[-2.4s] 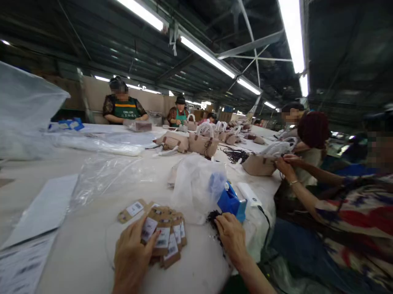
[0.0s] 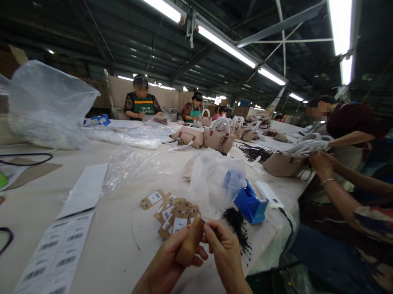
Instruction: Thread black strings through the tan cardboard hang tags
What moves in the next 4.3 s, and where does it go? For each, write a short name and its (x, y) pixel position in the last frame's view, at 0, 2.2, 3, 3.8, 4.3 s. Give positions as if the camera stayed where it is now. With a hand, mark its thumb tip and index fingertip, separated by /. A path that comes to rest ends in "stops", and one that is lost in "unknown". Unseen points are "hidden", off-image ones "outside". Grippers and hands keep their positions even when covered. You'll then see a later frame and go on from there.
tan cardboard hang tag: (190, 242) (199, 234) (190, 246) (192, 243) (198, 241)
thin black string: (203, 223) (207, 232) (202, 226) (203, 226) (207, 234)
left hand: (191, 228)/(203, 229) (199, 232)/(204, 232) (190, 226)/(199, 228) (193, 224)/(201, 232) (205, 237)/(209, 245)
right hand: (205, 225)/(201, 231) (207, 234)/(203, 243) (203, 230)/(200, 240) (203, 228)/(201, 240) (211, 232)/(205, 231)

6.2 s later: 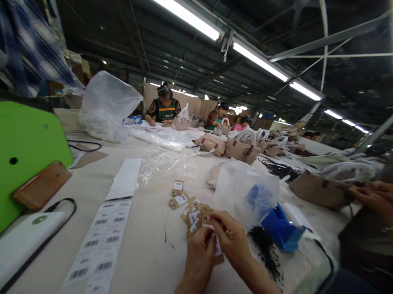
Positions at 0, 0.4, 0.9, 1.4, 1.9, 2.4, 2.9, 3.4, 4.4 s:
tan cardboard hang tag: hidden (206, 233) (198, 224) (226, 246) (231, 253) (221, 253) (218, 258) (219, 262) (228, 285)
thin black string: hidden hidden hidden hidden hidden hidden (270, 265) (273, 286) (241, 286)
left hand: (210, 232)/(213, 232) (207, 236)/(201, 229) (201, 225)/(197, 228) (226, 242)/(221, 250) (230, 248)/(229, 245) (228, 251)/(222, 235) (233, 251)/(224, 240) (233, 249)/(224, 243) (244, 275)/(245, 282)
right hand: (211, 222)/(205, 221) (236, 248)/(230, 245) (242, 250)/(235, 248) (232, 240)/(227, 251) (236, 247)/(234, 259) (231, 261)/(223, 264) (273, 272)/(269, 267) (277, 288)/outside (253, 275)/(237, 285)

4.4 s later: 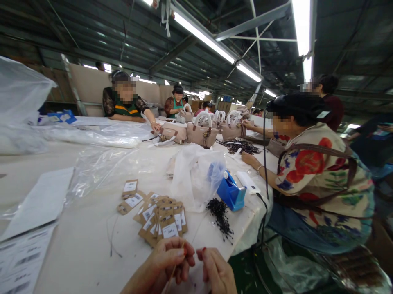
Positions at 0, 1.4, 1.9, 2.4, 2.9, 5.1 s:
tan cardboard hang tag: (174, 268) (171, 253) (174, 252) (178, 248) (183, 255) (130, 189)
thin black string: (196, 257) (187, 229) (188, 228) (185, 228) (191, 237) (108, 239)
left hand: (188, 252)/(194, 256) (171, 226)/(190, 227) (175, 229)/(190, 229) (182, 236)/(188, 233) (192, 248)/(196, 227) unknown
right hand: (205, 244)/(195, 258) (187, 238)/(180, 239) (189, 233)/(182, 238) (189, 233)/(182, 235) (196, 231)/(189, 232) (135, 211)/(123, 211)

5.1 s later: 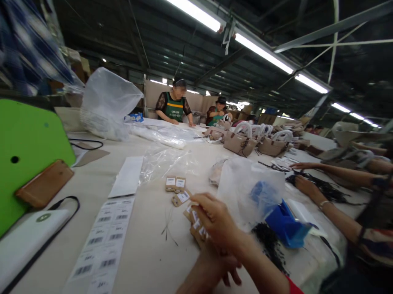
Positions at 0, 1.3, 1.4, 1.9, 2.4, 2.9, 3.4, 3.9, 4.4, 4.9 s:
tan cardboard hang tag: hidden (211, 241) (211, 241) (211, 241) (211, 241) (211, 241) (206, 242) (209, 243) (212, 245) (212, 253)
thin black string: hidden (284, 266) (286, 267) (268, 274) (247, 283) (247, 267) (239, 273) (238, 273) (235, 256) (226, 241)
right hand: (197, 209)/(188, 206) (286, 264)/(281, 265) (290, 270)/(285, 268) unknown

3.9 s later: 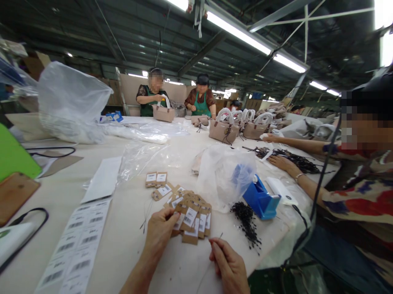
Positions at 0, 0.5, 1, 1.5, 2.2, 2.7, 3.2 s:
tan cardboard hang tag: (186, 227) (187, 229) (187, 235) (189, 237) (206, 232) (195, 226) (186, 228)
thin black string: (213, 247) (208, 233) (199, 223) (201, 223) (209, 222) (213, 220) (203, 195)
right hand: (213, 242)/(207, 241) (209, 231)/(203, 229) (200, 225)/(195, 232) (204, 226)/(199, 236) (205, 225)/(202, 226) unknown

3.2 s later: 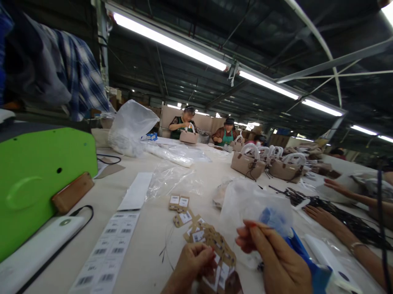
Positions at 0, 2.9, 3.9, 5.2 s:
tan cardboard hang tag: (210, 272) (185, 202) stops
tan cardboard hang tag: hidden (217, 271) outside (222, 293)
thin black string: (236, 236) (168, 243) stops
thin black string: hidden outside outside (243, 277)
left hand: (213, 246)/(213, 258) (223, 265)/(219, 275) outside/(237, 269) (221, 263)/(237, 276)
right hand: (249, 229)/(243, 224) outside outside (244, 282)/(237, 281)

